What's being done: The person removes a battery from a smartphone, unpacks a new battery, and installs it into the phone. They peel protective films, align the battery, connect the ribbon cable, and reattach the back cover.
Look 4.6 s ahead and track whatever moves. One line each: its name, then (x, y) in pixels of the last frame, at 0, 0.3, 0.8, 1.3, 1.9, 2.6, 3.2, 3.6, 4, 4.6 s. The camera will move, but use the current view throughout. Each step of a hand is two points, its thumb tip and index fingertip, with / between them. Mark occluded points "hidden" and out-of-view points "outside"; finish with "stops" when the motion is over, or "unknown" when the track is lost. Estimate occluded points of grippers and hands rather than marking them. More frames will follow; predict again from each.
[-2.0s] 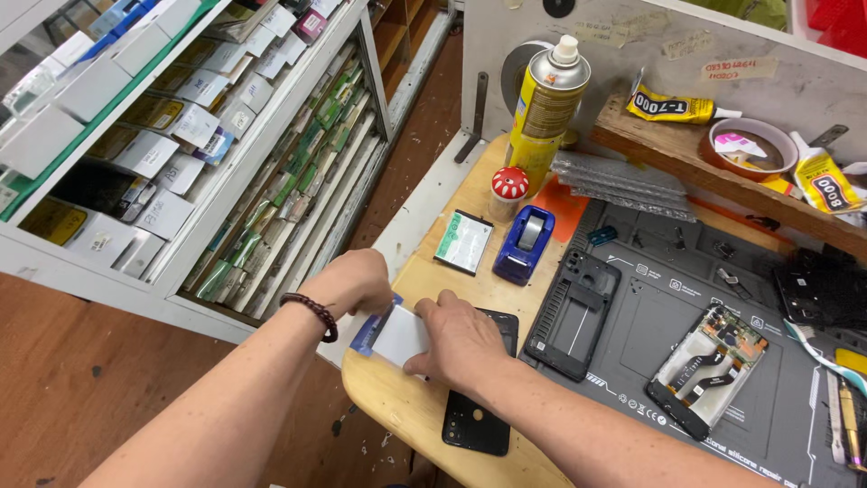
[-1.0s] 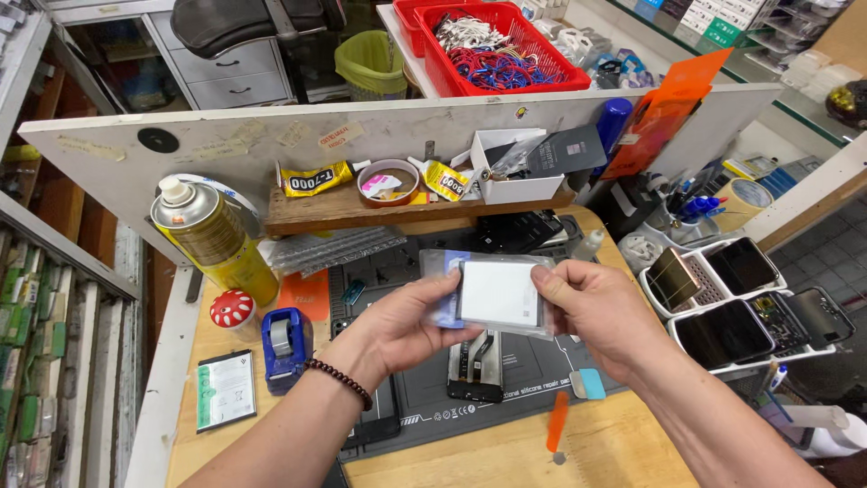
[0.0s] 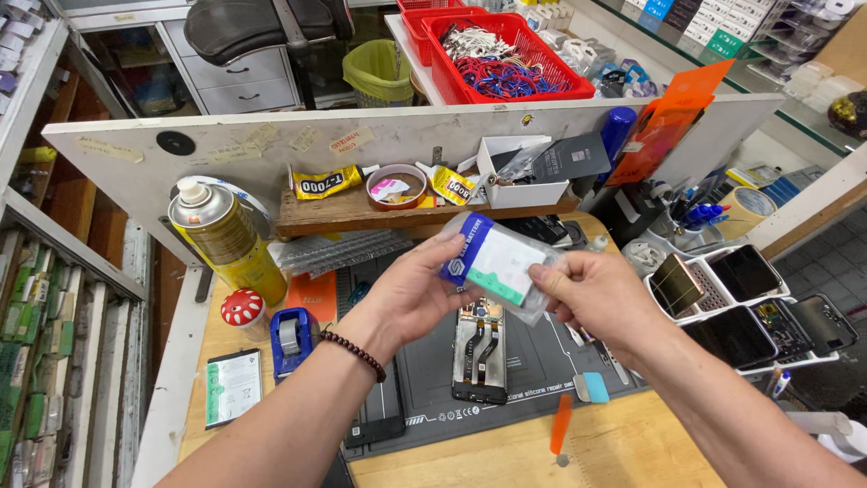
white and green phone battery with yellow tab: (504, 266) (498, 247) (480, 276) (437, 263) (367, 316) (369, 328) (332, 335) (326, 318) (373, 299) (435, 300)
clear plastic battery bag with blue stripe: (500, 266) (500, 243) (505, 263) (611, 246) (564, 283) (551, 357) (508, 359) (486, 363) (521, 338) (655, 362)
left hand: (455, 240)/(469, 229) (452, 241)/(468, 233) (466, 266)/(471, 261) (427, 259)/(433, 253) (353, 297)/(358, 291) (360, 307)/(366, 303) (322, 316)/(331, 309) (314, 312)/(306, 302) (355, 284)/(366, 281) (422, 288)/(426, 281)
right hand: (530, 272)/(539, 295) (530, 237)/(524, 256) (519, 259)/(521, 263) (644, 255)/(636, 255) (580, 308)/(588, 309) (545, 395)/(546, 399) (498, 385)/(508, 377) (479, 391)/(471, 399) (522, 355)/(567, 357) (464, 283)/(461, 277)

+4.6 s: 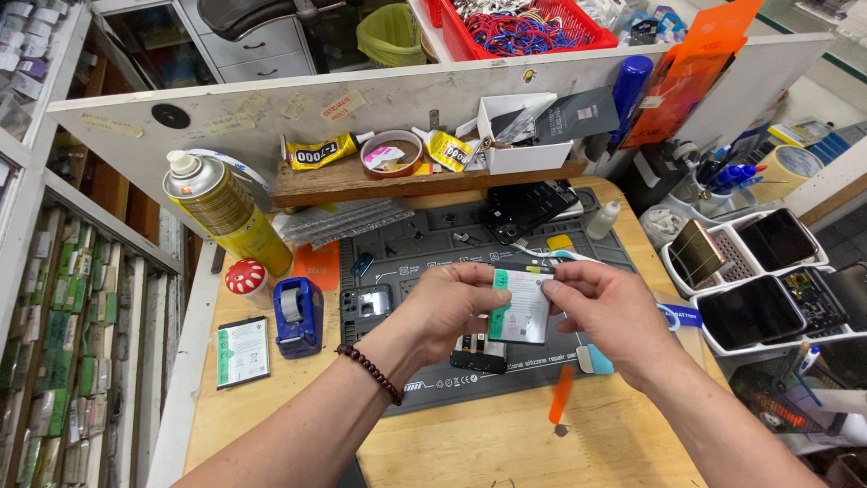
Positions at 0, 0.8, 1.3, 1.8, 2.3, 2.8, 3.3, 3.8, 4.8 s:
white and green phone battery with yellow tab: (520, 306) (553, 301) (500, 322) (498, 318) (528, 315) (513, 331) (517, 356) (532, 330) (542, 339)
white and green phone battery with wrinkled film: (242, 351) (242, 351) (338, 370) (442, 356) (508, 353) (495, 363) (471, 399) (484, 416) (522, 376)
left hand: (508, 294)/(510, 285) (476, 290)/(473, 295) (342, 371)/(317, 378) (430, 335)/(421, 335) (483, 325)/(473, 288) (458, 321)/(457, 286) (445, 330)/(448, 315) (441, 337)/(450, 299) (515, 344)/(502, 311)
right hand: (553, 288)/(547, 279) (568, 276)/(545, 282) (494, 300)/(485, 305) (511, 289)/(480, 288) (542, 280)/(508, 278) (525, 306)/(504, 299) (545, 317)/(526, 310) (539, 320)/(524, 296) (543, 319)/(530, 298)

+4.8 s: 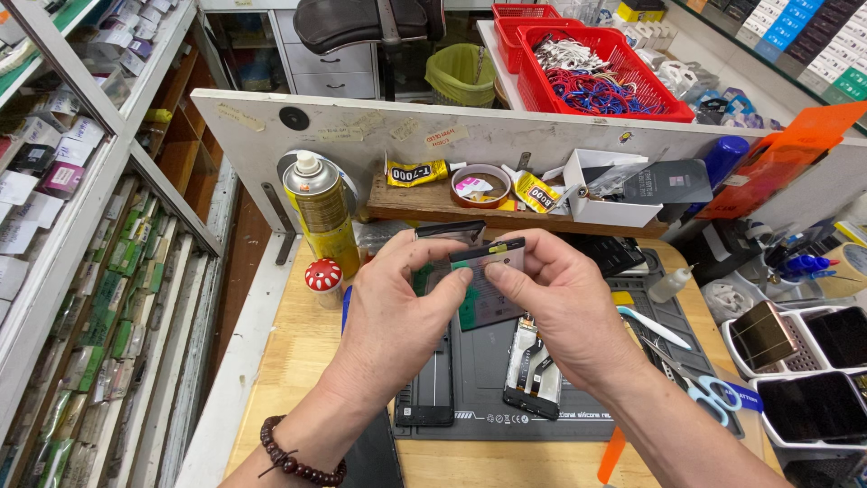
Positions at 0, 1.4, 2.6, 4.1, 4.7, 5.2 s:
white and green phone battery with yellow tab: (489, 283) (504, 303) (499, 300) (554, 291) (495, 277) (488, 264)
white and green phone battery with wrinkled film: (442, 251) (466, 306) (473, 262) (339, 365) (354, 374) (354, 374)
left hand: (462, 276)/(459, 252) (465, 269)/(474, 272) (480, 269)/(481, 275) (326, 366)/(311, 332) (483, 253)/(492, 242) (483, 269)/(485, 250)
right hand: (494, 269)/(488, 253) (512, 265)/(492, 265) (494, 272)/(485, 270) (543, 261)/(498, 250) (528, 243)/(507, 235) (525, 267)/(519, 223)

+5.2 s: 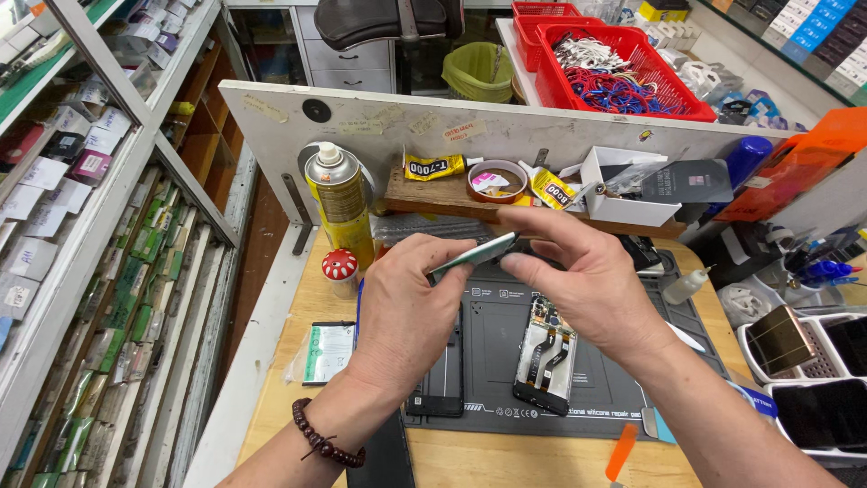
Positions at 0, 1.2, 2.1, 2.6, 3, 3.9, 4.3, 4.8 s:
white and green phone battery with yellow tab: (474, 256) (491, 252) (479, 252) (481, 285) (491, 292) (498, 271) (499, 276) (497, 291)
left hand: (468, 260)/(471, 242) (460, 260)/(466, 237) (456, 270)/(457, 262) (470, 261)/(477, 264) (475, 265)/(478, 270) (481, 282)/(478, 267) (493, 284)/(491, 272) (482, 276)/(477, 256)
right hand: (512, 261)/(508, 217) (530, 245)/(526, 234) (533, 252)/(514, 248) (523, 258)/(505, 260) (529, 257)/(517, 263) (511, 285)/(515, 256) (515, 284)/(516, 268) (508, 280)/(507, 271)

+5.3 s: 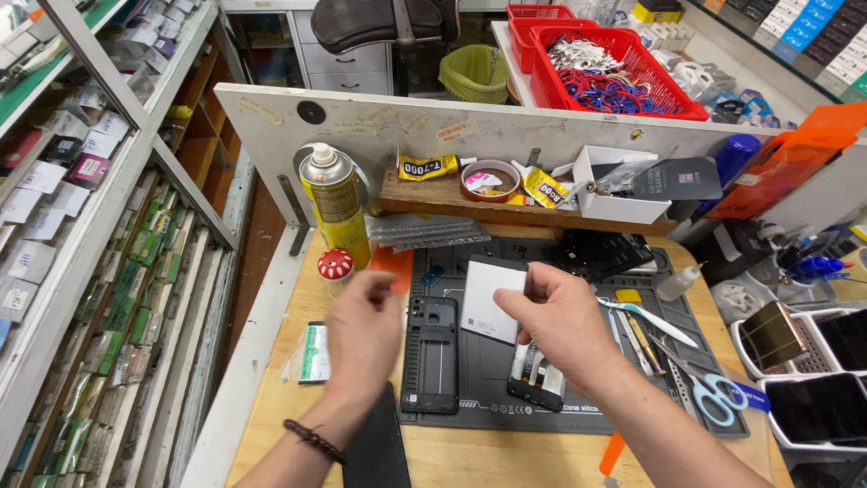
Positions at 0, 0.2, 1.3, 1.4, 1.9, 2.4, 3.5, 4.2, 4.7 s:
white and green phone battery with yellow tab: (493, 300) (492, 303) (466, 296) (468, 292) (471, 309) (475, 308) (500, 296) (519, 301) (525, 270)
white and green phone battery with wrinkled film: (318, 352) (333, 349) (364, 289) (370, 285) (410, 276) (427, 275) (316, 327) (429, 258) (461, 264)
left hand: (394, 298)/(390, 282) (352, 354)/(319, 294) (356, 270)/(358, 273) (351, 263)/(354, 270) (379, 254)/(379, 260) (402, 262)/(417, 263) (292, 317)/(299, 310) (418, 249)/(422, 239) (451, 257)/(451, 247)
right hand: (497, 297)/(502, 304) (496, 298)/(503, 310) (474, 289)/(477, 297) (478, 282)/(476, 283) (468, 271)/(450, 285) (462, 260)/(449, 281) (496, 274)/(497, 261) (502, 269)/(481, 259) (486, 261)/(481, 226)

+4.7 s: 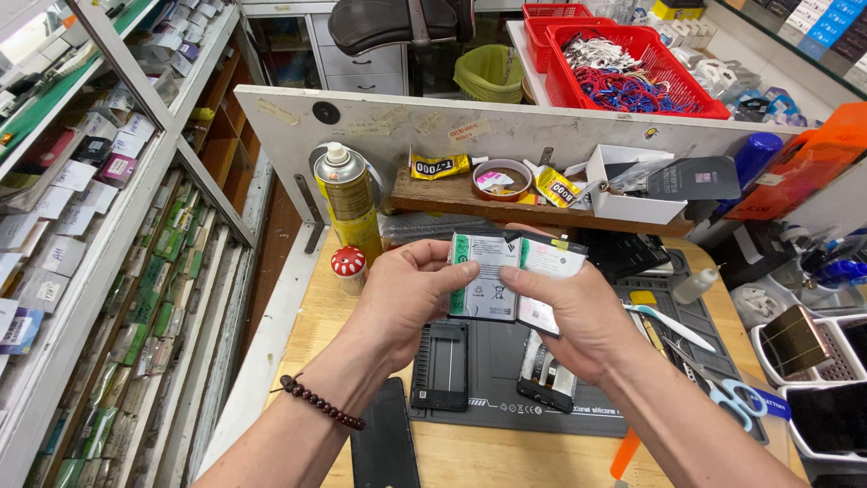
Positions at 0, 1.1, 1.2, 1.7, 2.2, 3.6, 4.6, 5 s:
white and green phone battery with yellow tab: (549, 282) (529, 259) (525, 261) (497, 250) (472, 249) (524, 312) (552, 317) (536, 316)
white and green phone battery with wrinkled film: (484, 277) (469, 246) (466, 247) (419, 243) (385, 245) (320, 345) stops
left hand: (471, 267)/(471, 256) (451, 270)/(454, 254) (447, 269)/(452, 255) (413, 258)/(416, 246) (382, 260)/(382, 249) (521, 302)/(519, 297) (559, 297)/(548, 297) (547, 275)/(550, 292)
right hand: (508, 272)/(502, 235) (498, 254)/(495, 222) (497, 255)/(493, 225) (466, 267)/(461, 234) (442, 261)/(442, 242) (544, 301)/(545, 279) (584, 290)/(583, 285) (570, 286)/(567, 282)

